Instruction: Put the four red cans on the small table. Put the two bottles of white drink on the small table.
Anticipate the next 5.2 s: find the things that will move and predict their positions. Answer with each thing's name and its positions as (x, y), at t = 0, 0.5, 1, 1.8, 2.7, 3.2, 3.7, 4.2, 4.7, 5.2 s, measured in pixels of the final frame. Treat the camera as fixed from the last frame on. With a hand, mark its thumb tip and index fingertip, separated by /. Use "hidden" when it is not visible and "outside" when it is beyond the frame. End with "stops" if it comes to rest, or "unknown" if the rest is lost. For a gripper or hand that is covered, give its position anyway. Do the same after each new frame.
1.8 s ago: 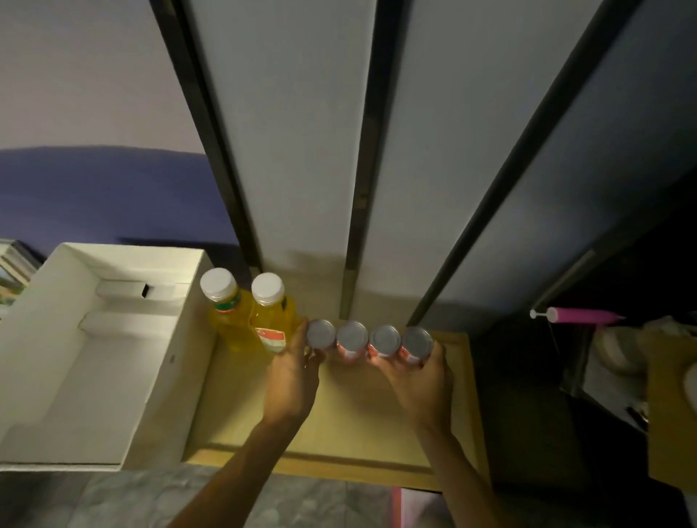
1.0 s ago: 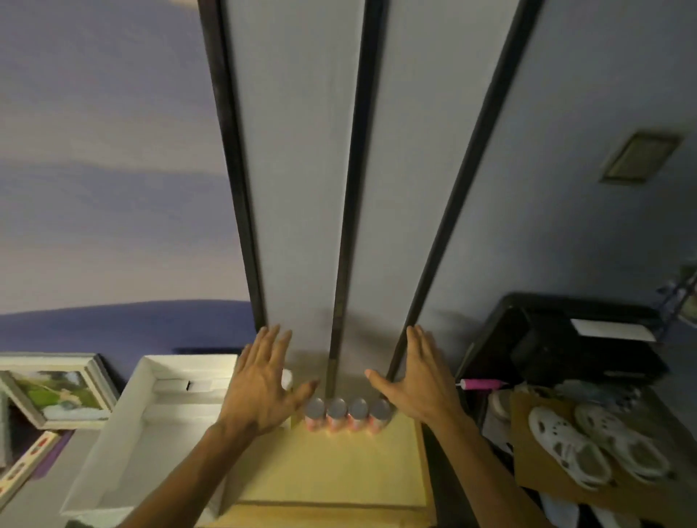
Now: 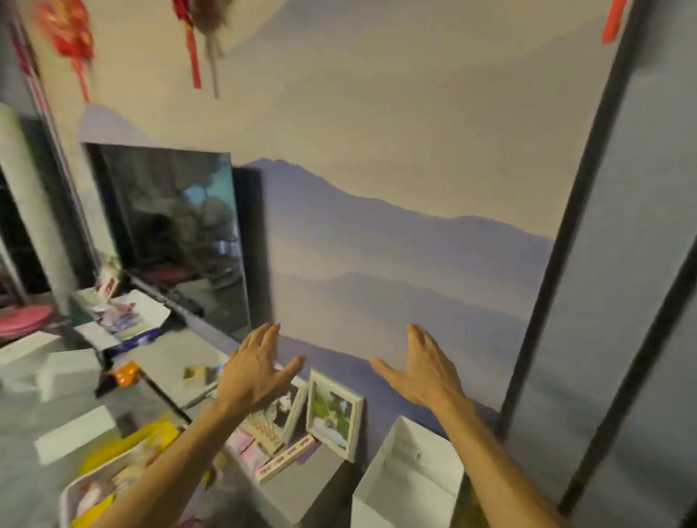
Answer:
white drink bottle: hidden (112, 500) (112, 500) (124, 511) (104, 418) (121, 355) (240, 394) (405, 499) (462, 499) outside
white drink bottle: hidden (137, 491) (137, 491) (140, 492) (135, 409) (158, 361) (272, 416) outside outside outside
left hand: (306, 351)/(278, 320) (64, 380)/(25, 361) (66, 412)/(39, 410) outside/(128, 509) (117, 422)/(110, 411) (133, 372)/(136, 355) (247, 407)/(261, 384) (412, 517)/(418, 480) (474, 515)/(466, 488) outside
right hand: (373, 354)/(415, 318) (152, 355)/(200, 308) (102, 392)/(140, 357) (135, 501)/(150, 483) (136, 421)/(139, 403) (150, 370)/(165, 360) (270, 412)/(289, 413) outside outside outside

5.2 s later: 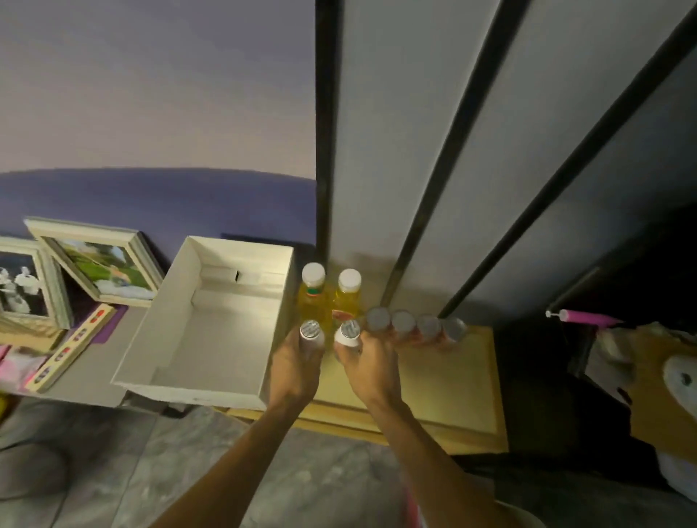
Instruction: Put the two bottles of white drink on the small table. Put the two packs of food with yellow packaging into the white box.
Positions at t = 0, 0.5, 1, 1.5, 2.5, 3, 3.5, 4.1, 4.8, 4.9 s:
left hand: (321, 339)/(315, 338) (316, 340)/(306, 331) (297, 274)/(265, 226) outside unknown
right hand: (338, 339)/(349, 343) (330, 341)/(348, 336) (363, 286)/(419, 236) outside unknown

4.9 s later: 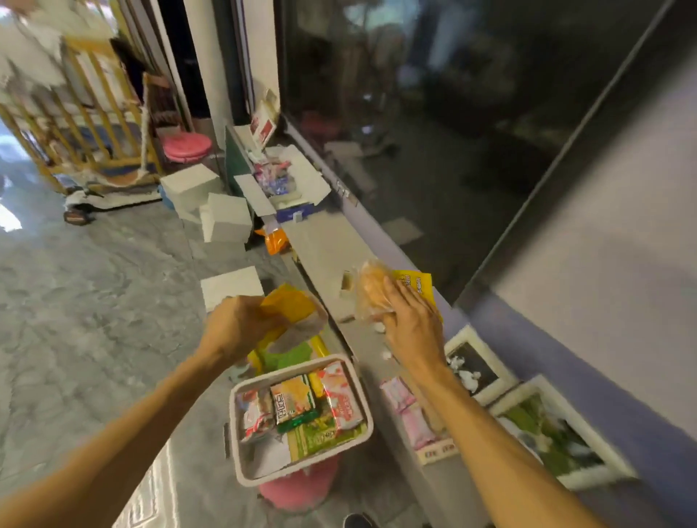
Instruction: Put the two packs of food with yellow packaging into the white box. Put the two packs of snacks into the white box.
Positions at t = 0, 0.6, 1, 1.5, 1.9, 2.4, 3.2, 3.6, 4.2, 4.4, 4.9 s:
yellow food pack with white back: (293, 311) (667, 470) outside outside outside outside outside stops
yellow and clear pastry pack: (392, 292) outside hidden outside outside outside outside hidden hidden hidden hidden
left hand: (287, 316)/(279, 315) (661, 469)/(604, 442) outside outside outside outside outside outside outside/(219, 427) (260, 492)/(212, 414) (277, 418)/(246, 398)
right hand: (384, 316)/(389, 277) outside outside outside outside outside outside outside outside/(481, 428) (352, 483)/(400, 396) (300, 415)/(314, 370)

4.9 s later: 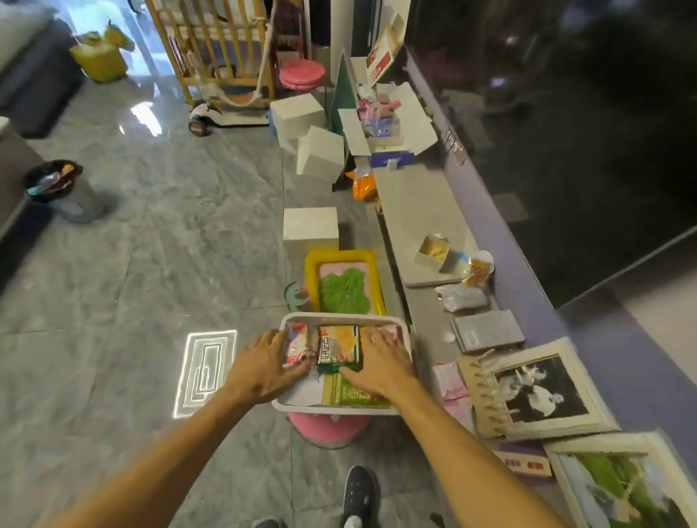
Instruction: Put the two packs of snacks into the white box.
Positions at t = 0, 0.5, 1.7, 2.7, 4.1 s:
red, white and blue snack bag: (300, 343) (300, 341) (372, 231) hidden outside
green and orange snack pack: (339, 347) (337, 348) (475, 254) hidden outside
left hand: (314, 361)/(290, 330) (313, 374)/(320, 332) (371, 279)/(393, 196) unknown
right hand: (338, 365)/(364, 325) (327, 376)/(331, 334) (430, 289)/(475, 243) unknown

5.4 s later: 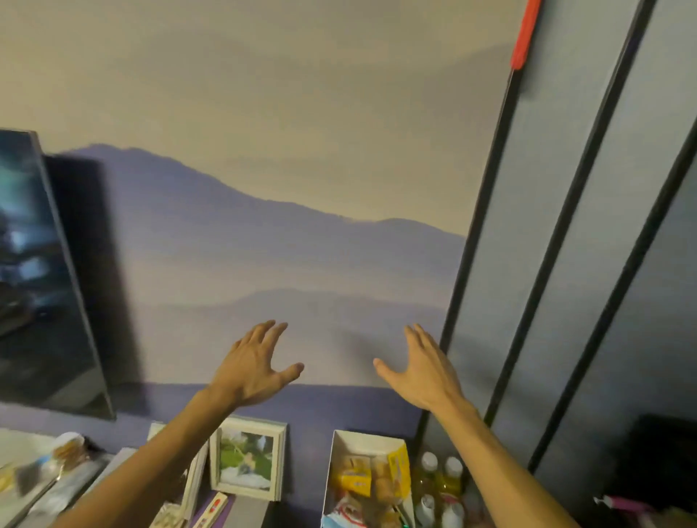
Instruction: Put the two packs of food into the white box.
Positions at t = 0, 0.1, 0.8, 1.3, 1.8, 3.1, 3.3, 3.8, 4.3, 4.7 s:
green sunflower seed bag: outside outside outside outside outside outside outside outside (210, 451) (319, 476)
red and white wafer pack: outside outside outside outside outside outside outside (75, 399) (305, 429) (416, 460)
left hand: (301, 360)/(284, 319) (272, 371)/(252, 328) outside outside outside outside outside outside (189, 464)/(183, 439) (315, 487)/(299, 465)
right hand: (377, 356)/(411, 321) (356, 362)/(387, 321) outside/(22, 443) outside outside outside outside (37, 439)/(73, 388) (273, 464)/(309, 417) (397, 487)/(428, 447)

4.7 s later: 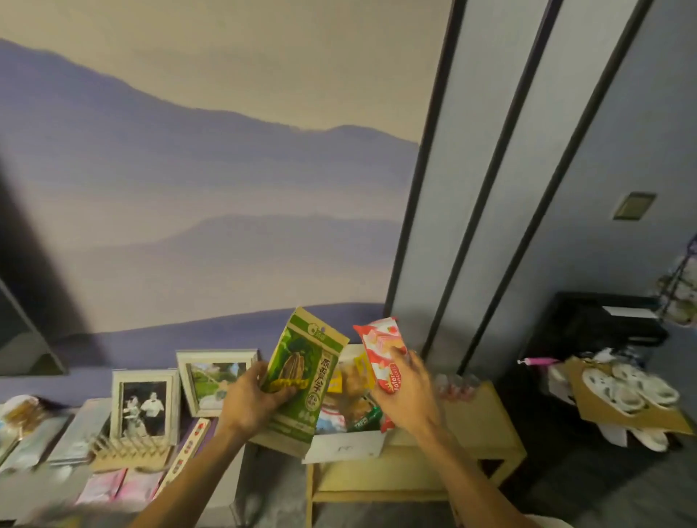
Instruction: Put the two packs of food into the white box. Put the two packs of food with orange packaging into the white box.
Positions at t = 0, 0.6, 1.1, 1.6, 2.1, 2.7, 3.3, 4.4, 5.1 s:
green sunflower seed bag: (298, 380) (322, 367) (324, 383) (324, 387) (324, 387) (324, 387) hidden hidden hidden
red and white wafer pack: (383, 353) (368, 351) (353, 377) (355, 381) (355, 381) hidden hidden hidden hidden
left hand: (296, 389)/(278, 374) (324, 364)/(308, 361) (328, 381)/(312, 381) (325, 351)/(303, 343) (301, 284)/(277, 260) (127, 378)/(66, 346) outside outside outside
right hand: (369, 375)/(393, 340) (356, 358)/(373, 343) (341, 389)/(356, 366) (343, 361)/(360, 346) (354, 282)/(377, 256) (216, 347)/(238, 293) outside outside outside

